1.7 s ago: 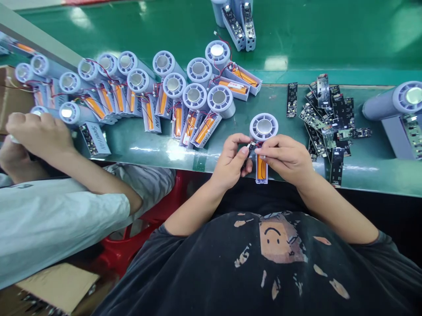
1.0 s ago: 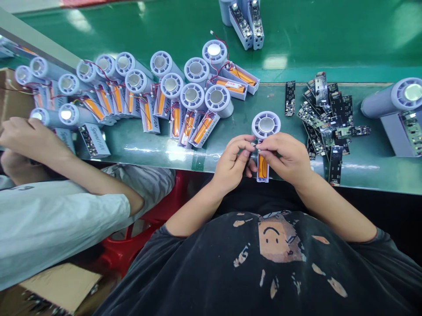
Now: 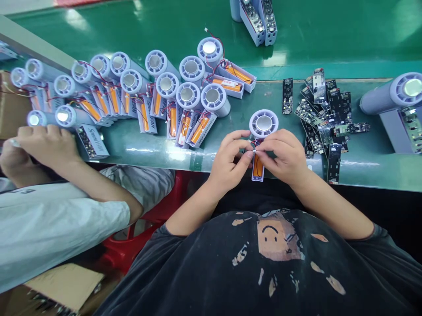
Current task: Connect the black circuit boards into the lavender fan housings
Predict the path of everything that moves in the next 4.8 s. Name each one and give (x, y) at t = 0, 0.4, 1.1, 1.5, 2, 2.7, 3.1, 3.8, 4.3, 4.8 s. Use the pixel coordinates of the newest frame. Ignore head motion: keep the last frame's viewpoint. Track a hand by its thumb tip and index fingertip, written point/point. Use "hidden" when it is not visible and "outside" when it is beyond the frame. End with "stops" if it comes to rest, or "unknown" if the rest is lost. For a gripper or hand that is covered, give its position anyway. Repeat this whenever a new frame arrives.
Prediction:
lavender fan housing with orange battery: (262, 138) (261, 138) (262, 139) (262, 139) (262, 141) (261, 138) (262, 142) (262, 143) (267, 130) (261, 150)
black circuit board: (247, 150) (246, 149) (250, 150) (251, 150) (248, 155) (256, 163) (283, 170) (282, 172) (281, 165) (271, 173)
left hand: (252, 153)/(253, 152) (252, 152)/(252, 152) (255, 154)/(257, 144) (255, 154)/(257, 146) (255, 160)/(261, 152) (252, 176)/(260, 160) (261, 185)/(270, 172) (258, 164)/(266, 157) (270, 157)/(281, 149) (254, 161)/(262, 160)
right hand: (257, 150)/(258, 153) (255, 151)/(253, 152) (262, 146)/(261, 152) (261, 147)/(262, 155) (258, 148)/(261, 148) (253, 173)/(266, 178) (273, 150)/(286, 167) (271, 155)/(286, 169) (275, 171)/(285, 174) (266, 180)/(270, 183)

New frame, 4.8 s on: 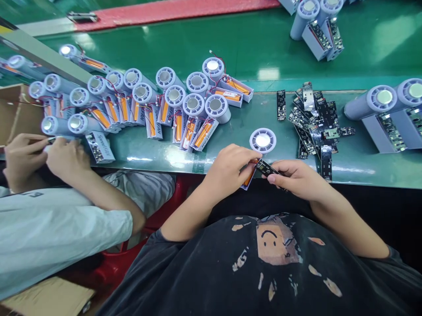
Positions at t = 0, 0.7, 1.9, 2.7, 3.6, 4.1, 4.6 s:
black circuit board: (269, 172) (266, 176) (273, 169) (273, 162) (272, 162) (267, 160) (270, 157)
left hand: (253, 162)/(261, 161) (253, 155)/(257, 154) (257, 156)/(258, 154) (252, 146)/(274, 126) (253, 158)/(256, 152) (246, 156)/(253, 151) (253, 148)/(276, 142)
right hand: (265, 178)/(268, 182) (260, 169)/(268, 175) (265, 164)/(265, 168) (265, 158)/(267, 162) (264, 163)/(268, 169) (265, 162)/(265, 168) (268, 157)/(268, 151)

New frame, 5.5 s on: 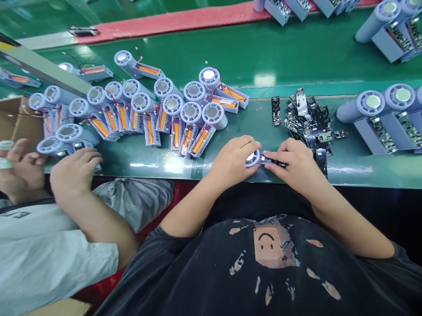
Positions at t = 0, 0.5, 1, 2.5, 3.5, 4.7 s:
lavender fan housing with orange battery: (256, 159) (261, 156) (360, 128) (395, 107) (391, 113) (391, 113)
black circuit board: (275, 162) (276, 162) (369, 144) hidden (394, 138) (394, 138)
lavender fan housing with orange battery: (209, 126) (209, 126) (209, 126) (209, 126) (209, 126) (273, 164)
left hand: (258, 161)/(261, 150) (247, 163)/(241, 132) (248, 159)/(251, 143) (198, 150)/(199, 140) (246, 167)/(252, 160) (261, 185)/(252, 170)
right hand: (267, 161)/(262, 155) (267, 163)/(266, 153) (353, 142)/(358, 136) (384, 134)/(372, 126) (302, 155)/(302, 148) (290, 145)/(280, 141)

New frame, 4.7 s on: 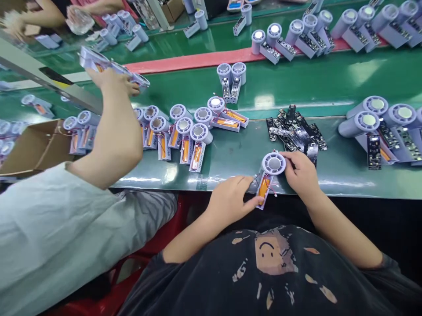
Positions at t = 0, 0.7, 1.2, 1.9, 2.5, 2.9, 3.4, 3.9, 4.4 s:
black circuit board: hidden (285, 170) (290, 172) (254, 184) (246, 178) (241, 182) (243, 183) (244, 181) (247, 182)
left hand: (260, 196)/(252, 182) (257, 183)/(257, 182) (255, 194)/(259, 188) (262, 185)/(261, 187) (265, 180)/(257, 185) (257, 181)/(255, 185) (255, 178)/(254, 183) (246, 183)/(249, 181) (249, 185)/(256, 185)
right hand: (284, 159)/(276, 155) (280, 173)/(281, 164) (296, 176)/(287, 175) (270, 187)/(267, 183) (264, 180)/(258, 179) (261, 180)/(255, 183) (259, 177)/(254, 179) (255, 177)/(253, 183) (256, 178)/(259, 187)

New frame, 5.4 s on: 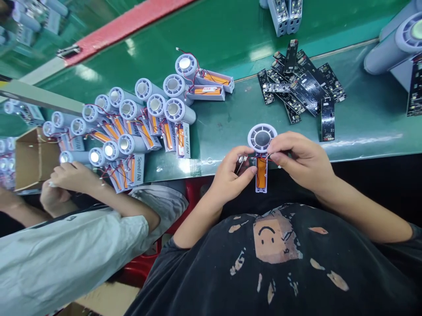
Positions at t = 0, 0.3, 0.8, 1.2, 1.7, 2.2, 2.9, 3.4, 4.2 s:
black circuit board: (241, 164) (249, 169) (240, 164) (240, 163) (252, 167) (244, 163) (244, 164) (240, 164) (248, 163)
left hand: (254, 168)/(254, 154) (263, 165)/(260, 160) (250, 155)/(251, 159) (250, 156)/(251, 159) (263, 160)/(266, 163) (262, 156)/(261, 162) (255, 161)/(255, 166) (246, 166)/(250, 157) (257, 166)/(255, 161)
right hand: (271, 154)/(267, 157) (268, 152)/(265, 152) (283, 139)/(281, 139) (288, 140)/(285, 140) (270, 156)/(262, 159) (267, 161)/(254, 155) (274, 155)/(262, 156) (264, 162)/(260, 164) (263, 162)/(257, 164)

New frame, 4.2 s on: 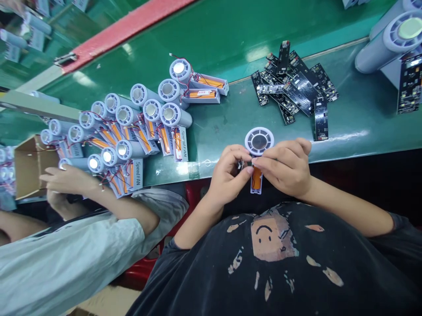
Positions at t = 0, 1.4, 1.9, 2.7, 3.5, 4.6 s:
lavender fan housing with orange battery: (258, 155) (260, 155) (260, 154) (265, 161) (265, 162) (263, 155)
left hand: (253, 167)/(251, 162) (249, 166)/(252, 157) (251, 168)/(255, 158) (245, 168)/(242, 157) (246, 167)/(244, 158) (252, 168)/(253, 172)
right hand: (258, 163)/(253, 165) (254, 160)/(259, 169) (256, 160)/(261, 171) (262, 165)/(262, 153) (276, 168)/(270, 167) (257, 168)/(253, 169)

